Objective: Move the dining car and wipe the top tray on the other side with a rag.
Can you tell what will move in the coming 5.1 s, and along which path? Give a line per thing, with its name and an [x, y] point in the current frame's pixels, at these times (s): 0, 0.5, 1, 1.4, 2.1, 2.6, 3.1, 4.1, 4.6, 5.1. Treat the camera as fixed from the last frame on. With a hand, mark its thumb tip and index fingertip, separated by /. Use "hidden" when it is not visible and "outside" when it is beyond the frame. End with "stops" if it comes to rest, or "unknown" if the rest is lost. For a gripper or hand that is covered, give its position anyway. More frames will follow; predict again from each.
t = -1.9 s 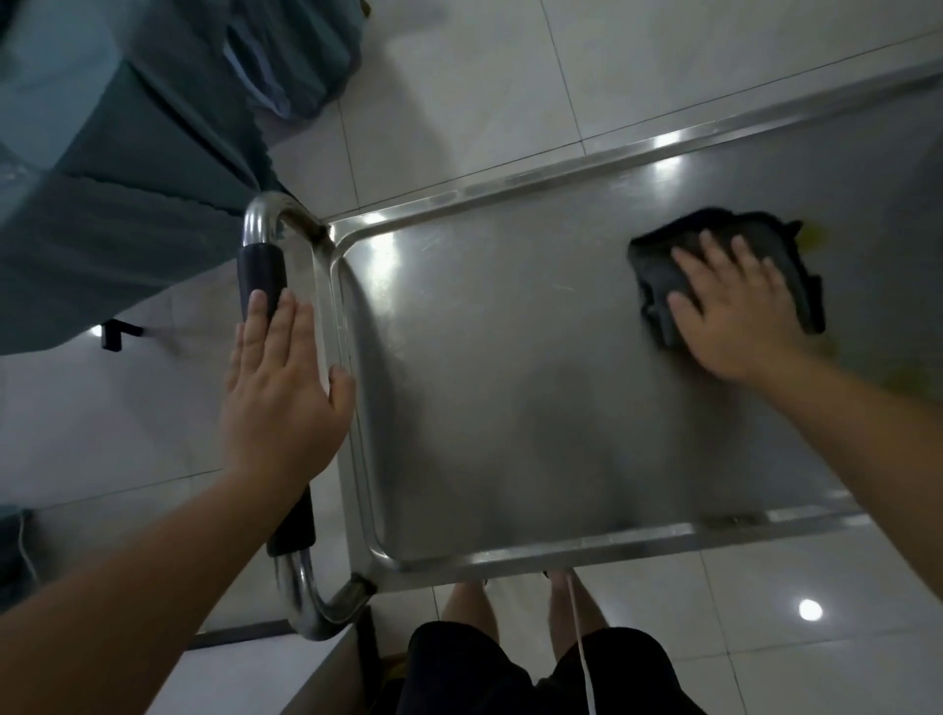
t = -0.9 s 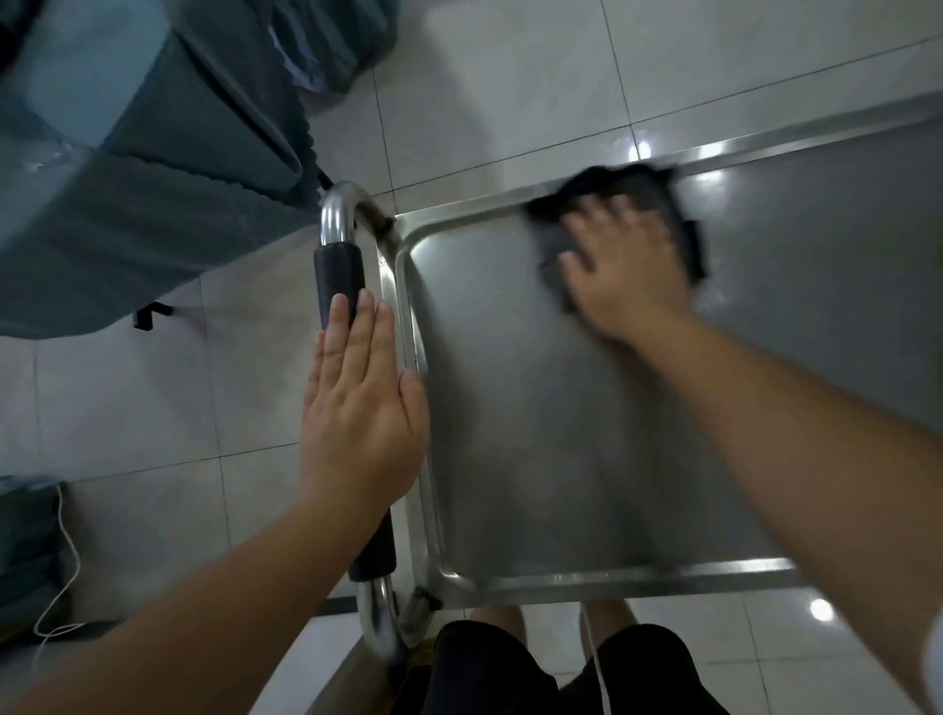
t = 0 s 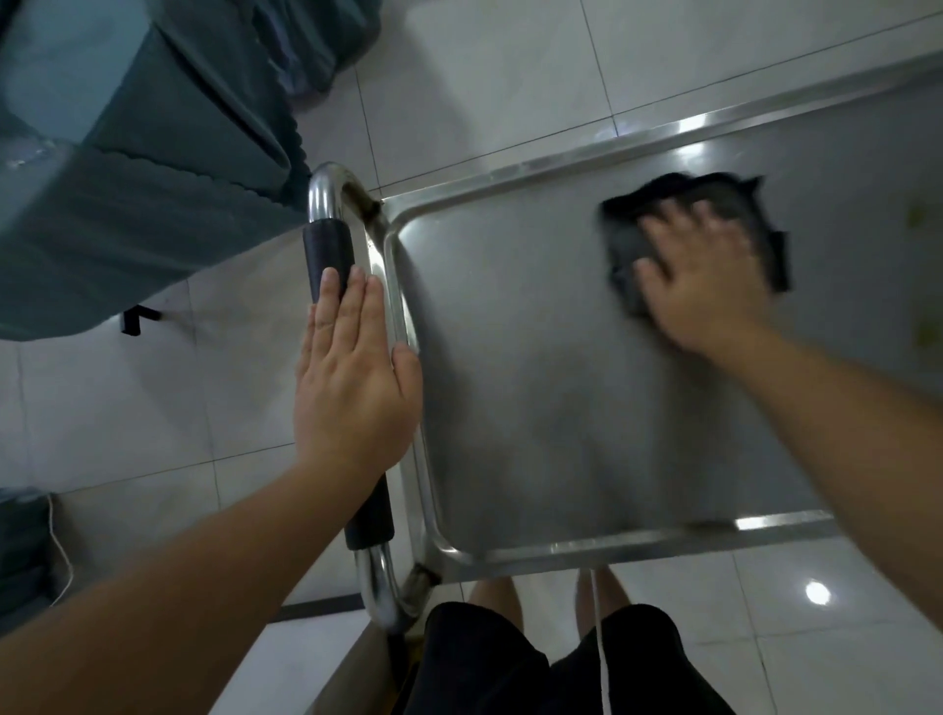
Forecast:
dark gray rag: [693, 243] [510, 324] [782, 291] [494, 403] [707, 388] [675, 451] [547, 499] [873, 452] outside outside
left hand: [394, 337]/[362, 276] [394, 334]/[362, 273] [392, 331]/[362, 271] [397, 331]/[362, 271] [411, 327]/[365, 271] [407, 328]/[365, 270] [398, 329]/[361, 269] [440, 361]/[441, 287] [713, 367]/[686, 310] [763, 332]/[715, 283]
right hand: [641, 263]/[653, 225] [456, 356]/[471, 306] [725, 303]/[746, 263] [441, 440]/[453, 387] [644, 384]/[684, 348] [633, 486]/[636, 434] [495, 537]/[514, 478] [813, 461]/[827, 404] outside outside

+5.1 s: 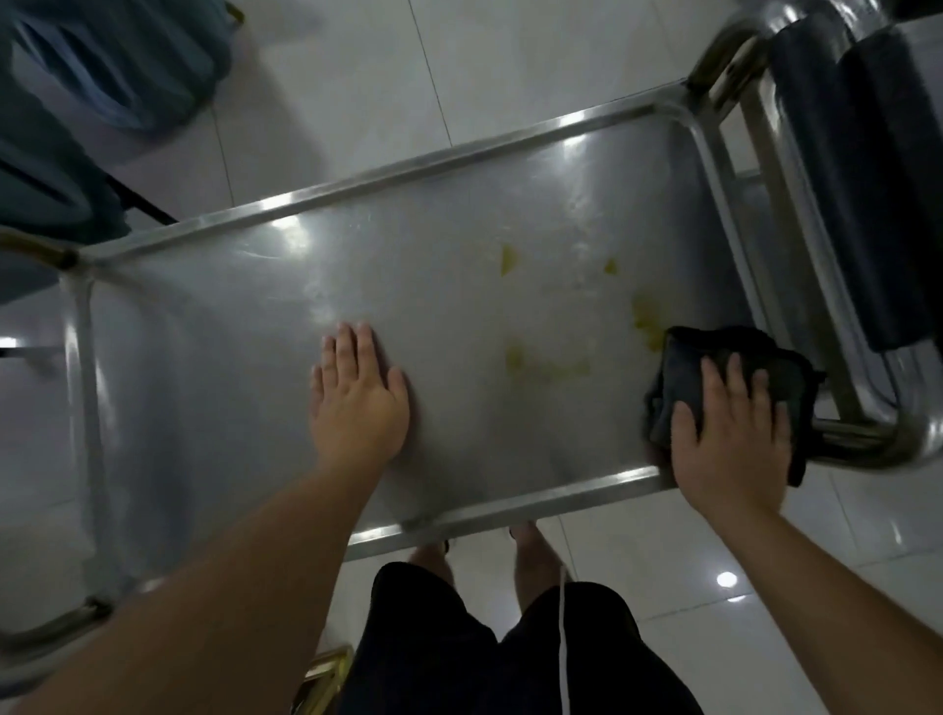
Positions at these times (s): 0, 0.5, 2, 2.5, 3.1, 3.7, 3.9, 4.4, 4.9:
dark gray rag: [734, 401] [484, 403] [578, 249] [632, 194] [436, 186] [718, 352] [728, 407] [600, 135] [615, 407]
right hand: [684, 403]/[711, 365] [456, 443]/[454, 390] [531, 248]/[569, 219] [593, 210]/[609, 176] [413, 224]/[405, 184] [684, 380]/[690, 332] [694, 441]/[693, 390] [558, 154]/[571, 112] [576, 440]/[580, 396]

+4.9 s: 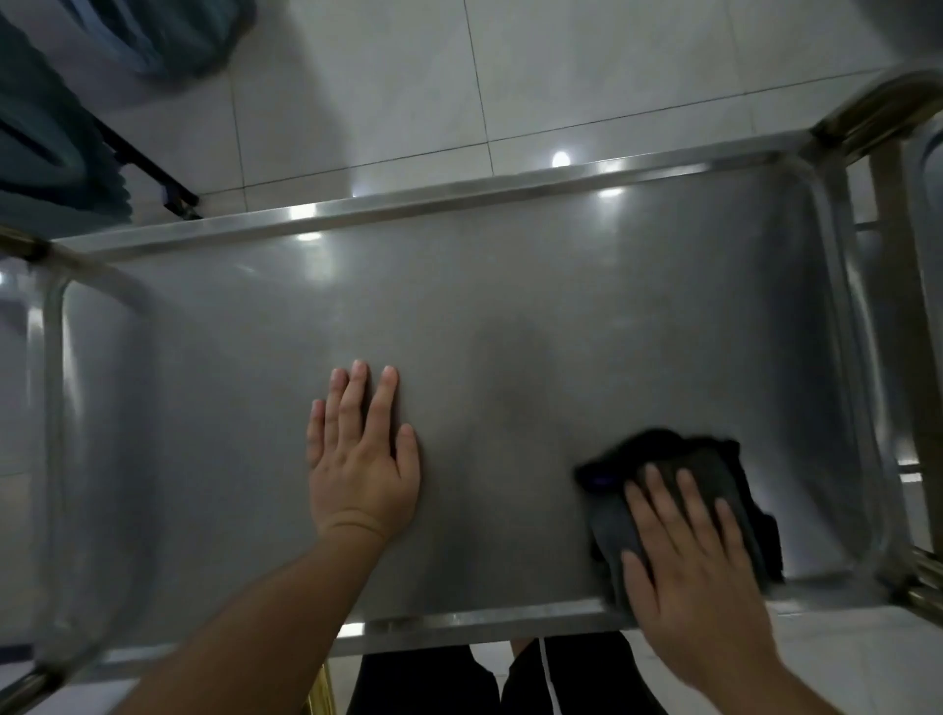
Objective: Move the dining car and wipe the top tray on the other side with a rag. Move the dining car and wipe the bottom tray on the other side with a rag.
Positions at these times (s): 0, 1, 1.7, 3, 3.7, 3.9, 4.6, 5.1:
dark gray rag: [678, 513] [517, 443] [495, 574] [443, 644] outside outside outside [317, 686]
left hand: [400, 426]/[378, 369] [402, 426]/[378, 370] [377, 431]/[377, 369] [276, 518]/[275, 474] outside outside outside outside/[233, 672]
right hand: [628, 547]/[633, 486] [469, 477]/[482, 415] [447, 622]/[462, 552] [379, 700]/[403, 645] outside outside outside [280, 692]/[309, 665]

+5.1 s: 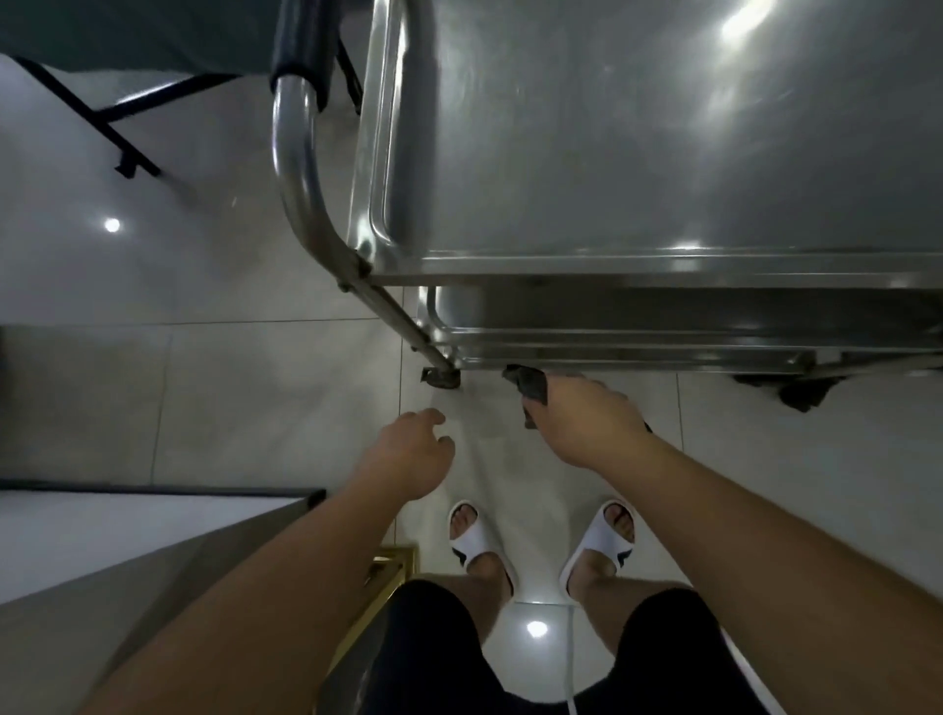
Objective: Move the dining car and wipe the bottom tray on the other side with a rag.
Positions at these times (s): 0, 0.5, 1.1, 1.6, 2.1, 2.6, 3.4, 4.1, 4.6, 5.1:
dark gray rag: [563, 402] [511, 342] [470, 315] [620, 314] [472, 270] [635, 275] [509, 260] [621, 298] [564, 296] [697, 293]
left hand: [447, 434]/[442, 412] [431, 338]/[406, 324] [415, 299]/[415, 322] [410, 303]/[409, 321] [415, 308]/[409, 322] [412, 307]/[404, 323] [412, 310]/[407, 325] [410, 309]/[420, 322] [413, 313]/[424, 311] [526, 360]/[516, 363]
right hand: [529, 393]/[545, 391] [487, 323]/[500, 332] [431, 317]/[437, 314] [594, 302]/[602, 280] [436, 262]/[445, 236] [605, 248]/[626, 240] [474, 258]/[475, 232] [586, 293]/[590, 266] [524, 301]/[526, 272] [660, 276]/[670, 250]

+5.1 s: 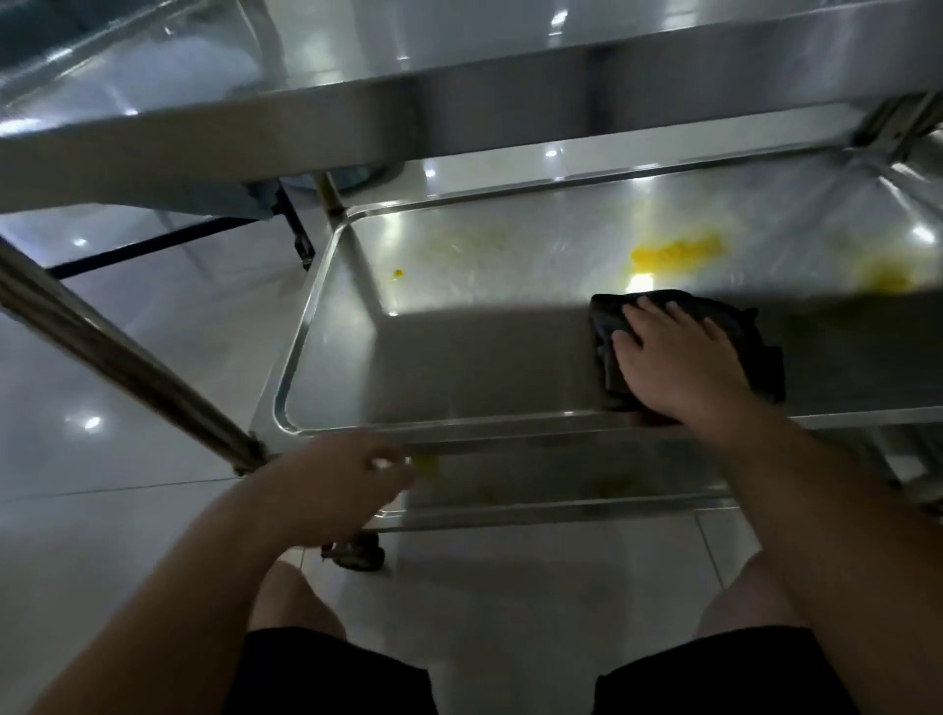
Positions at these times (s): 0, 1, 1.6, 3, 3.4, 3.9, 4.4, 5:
dark gray rag: [684, 349] [751, 364] outside outside [840, 382] [867, 395] [843, 407] [556, 357]
left hand: [416, 463]/[407, 477] [581, 361]/[560, 341] [586, 368]/[554, 339] [581, 369]/[553, 342] [577, 368]/[551, 343] [576, 363]/[556, 341] [451, 360]/[446, 334] [388, 379]/[383, 353]
right hand: [621, 327]/[628, 303] [687, 363]/[679, 335] [929, 279]/[940, 267] [878, 290]/[873, 272] [741, 354]/[783, 351] [805, 362]/[829, 386] [796, 375]/[817, 416] [492, 352]/[500, 329]

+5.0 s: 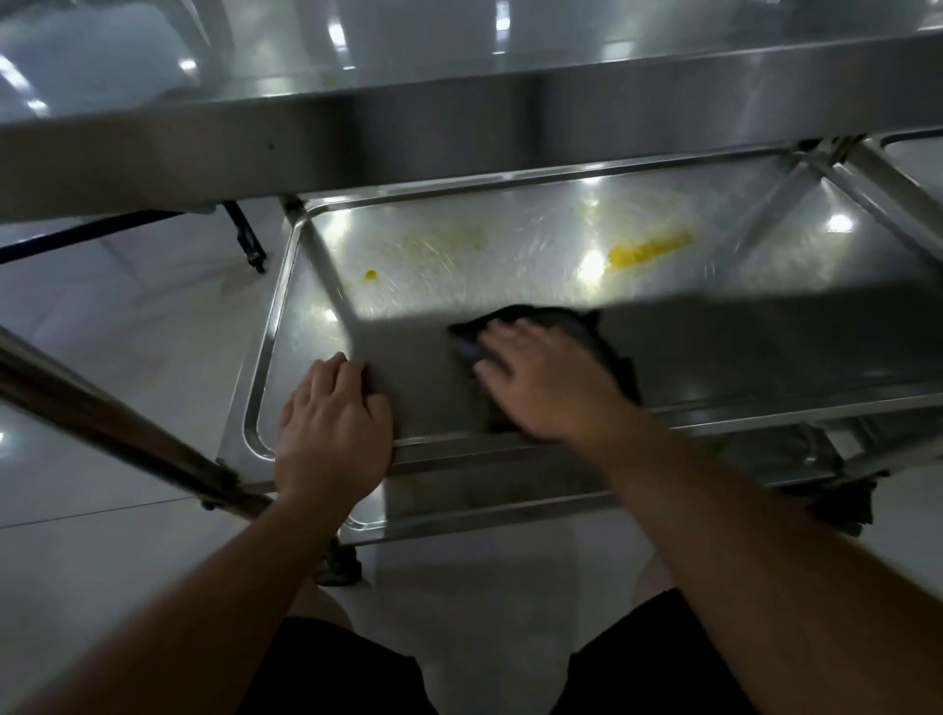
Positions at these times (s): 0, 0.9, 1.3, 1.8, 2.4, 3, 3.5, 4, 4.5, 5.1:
dark gray rag: [545, 363] [472, 379] [511, 399] [540, 450] hidden hidden hidden outside outside outside
left hand: [371, 394]/[361, 364] [374, 393]/[361, 367] [372, 393]/[360, 365] [356, 437]/[348, 404] unknown
right hand: [481, 361]/[485, 335] [403, 406]/[410, 361] [439, 451]/[460, 421] [446, 446]/[505, 464] unknown

